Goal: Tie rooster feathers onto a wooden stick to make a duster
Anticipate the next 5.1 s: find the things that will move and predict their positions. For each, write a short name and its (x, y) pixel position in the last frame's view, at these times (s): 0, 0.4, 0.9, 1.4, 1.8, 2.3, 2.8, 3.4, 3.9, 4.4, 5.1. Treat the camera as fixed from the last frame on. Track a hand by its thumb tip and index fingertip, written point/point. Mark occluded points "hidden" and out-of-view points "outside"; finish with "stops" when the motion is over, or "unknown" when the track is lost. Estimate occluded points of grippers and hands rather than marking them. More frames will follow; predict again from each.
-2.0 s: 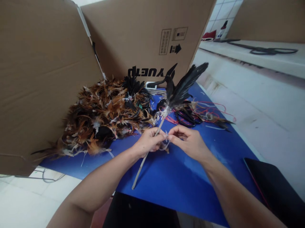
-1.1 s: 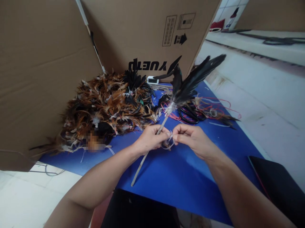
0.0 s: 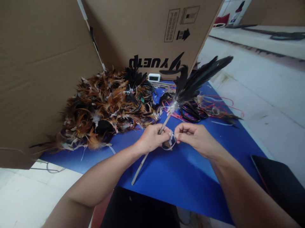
left hand: (173, 134)/(169, 136) (172, 134)/(170, 137) (169, 136)/(170, 136) (170, 131)/(167, 133) (174, 132)/(170, 130) (172, 133)/(172, 129) (173, 133)/(171, 136) (170, 134)/(169, 135) (171, 134)/(169, 135) (172, 134)/(170, 134) (173, 132)/(171, 132)

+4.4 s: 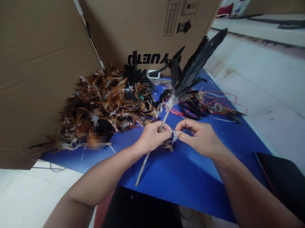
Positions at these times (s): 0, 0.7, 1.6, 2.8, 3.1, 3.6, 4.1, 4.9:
right hand: (177, 132)/(176, 133) (178, 133)/(177, 133) (177, 132)/(176, 133) (177, 132)/(177, 134) (177, 133)/(177, 134) (177, 134)/(178, 135) (180, 131)/(181, 132) (176, 125)/(179, 128)

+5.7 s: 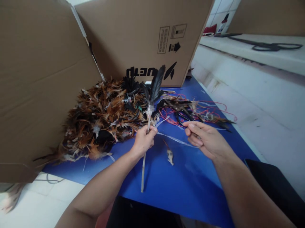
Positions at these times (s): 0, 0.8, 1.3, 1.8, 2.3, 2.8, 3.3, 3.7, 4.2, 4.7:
wooden stick with black feathers: (150, 117) (156, 115) (147, 115) (150, 118) (150, 117) (150, 120) (147, 121) (147, 131) (150, 124) (149, 126)
white plastic string: (175, 139) (166, 137) (168, 136) stops
brown feather tuft: hidden hidden hidden hidden hidden (119, 129) (119, 127) (127, 115) (144, 122) (173, 108)
left hand: (158, 128)/(154, 132) (164, 130)/(161, 134) (149, 123)/(156, 128) (152, 127)/(158, 132) (151, 128)/(162, 131) (152, 130)/(157, 129) (148, 124)/(154, 127) (150, 126)/(154, 127) (152, 127)/(154, 136) (150, 123)/(152, 128)
right hand: (188, 125)/(183, 125) (167, 138)/(166, 144) (198, 128)/(190, 116) (105, 152)/(103, 155) (104, 153)/(104, 154) (122, 127)/(122, 129) (123, 124)/(121, 124) (120, 102)/(126, 106) (156, 128)/(155, 125) (173, 118)/(173, 118)

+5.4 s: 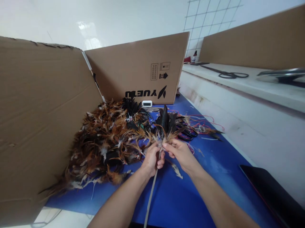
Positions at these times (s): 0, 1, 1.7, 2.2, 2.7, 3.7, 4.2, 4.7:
wooden stick with black feathers: (160, 147) (163, 150) (159, 146) (164, 148) (163, 152) (159, 148) (155, 144) (157, 146)
brown feather tuft: (164, 138) (166, 139) (161, 137) (166, 139) (164, 141) (160, 139) (155, 135) (156, 137)
orange and black feather tuft: hidden hidden hidden hidden (148, 136) (150, 128) (164, 128) (182, 127)
left hand: (162, 147)/(164, 146) (165, 145)/(167, 153) (165, 144)/(162, 151) (167, 147)/(165, 154) (164, 146)/(163, 153) (160, 145)/(160, 151) (156, 142)/(156, 147) (158, 142)/(160, 146)
right hand: (163, 143)/(167, 147) (163, 147)/(169, 151) (177, 138)/(178, 141) (173, 147)/(171, 146) (152, 146)/(151, 146) (157, 125)/(153, 128) unknown

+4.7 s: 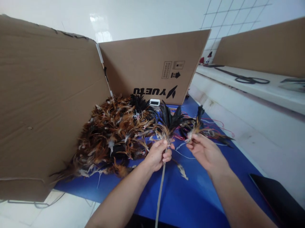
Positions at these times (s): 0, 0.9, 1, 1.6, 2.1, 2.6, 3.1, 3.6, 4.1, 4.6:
wooden stick with black feathers: (167, 144) (174, 149) (174, 150) (173, 147) (174, 146) (173, 146) (175, 148) (182, 148) (180, 148) (179, 152)
orange and black feather tuft: (194, 128) (181, 136) (181, 136) (180, 136) (181, 135) (179, 135) (183, 138) hidden hidden hidden
left hand: (169, 140)/(169, 144) (175, 143)/(179, 150) (175, 143)/(179, 152) (176, 145)/(174, 150) (176, 145)/(172, 149) (175, 142)/(172, 148) (181, 146)/(176, 152) (183, 151)/(188, 155) (185, 150)/(183, 158) (186, 151)/(182, 158)
right hand: (191, 135)/(193, 136) (178, 145)/(180, 148) (178, 144)/(180, 147) (178, 146)/(178, 142) (176, 143)/(175, 147) (183, 143)/(181, 142) (180, 145)/(179, 149) (185, 142)/(189, 152) (182, 143)/(188, 152) (176, 147)/(179, 155)

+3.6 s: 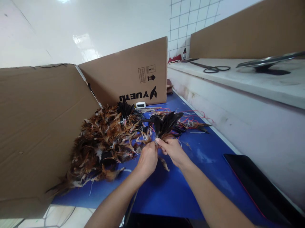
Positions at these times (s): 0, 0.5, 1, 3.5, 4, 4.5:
wooden stick with black feathers: (155, 144) (155, 144) (154, 148) (156, 152) (151, 152) (150, 150)
brown and white feather tuft: hidden hidden hidden hidden (77, 157) (97, 134)
left hand: (158, 146)/(161, 149) (158, 146)/(158, 153) (157, 147)/(158, 153) (160, 152)/(159, 154) (152, 151)/(152, 151) unknown
right hand: (156, 139)/(162, 147) (155, 140)/(162, 147) (153, 144)/(157, 151) (110, 138)/(111, 137) (81, 158)/(74, 156) (101, 131)/(103, 127)

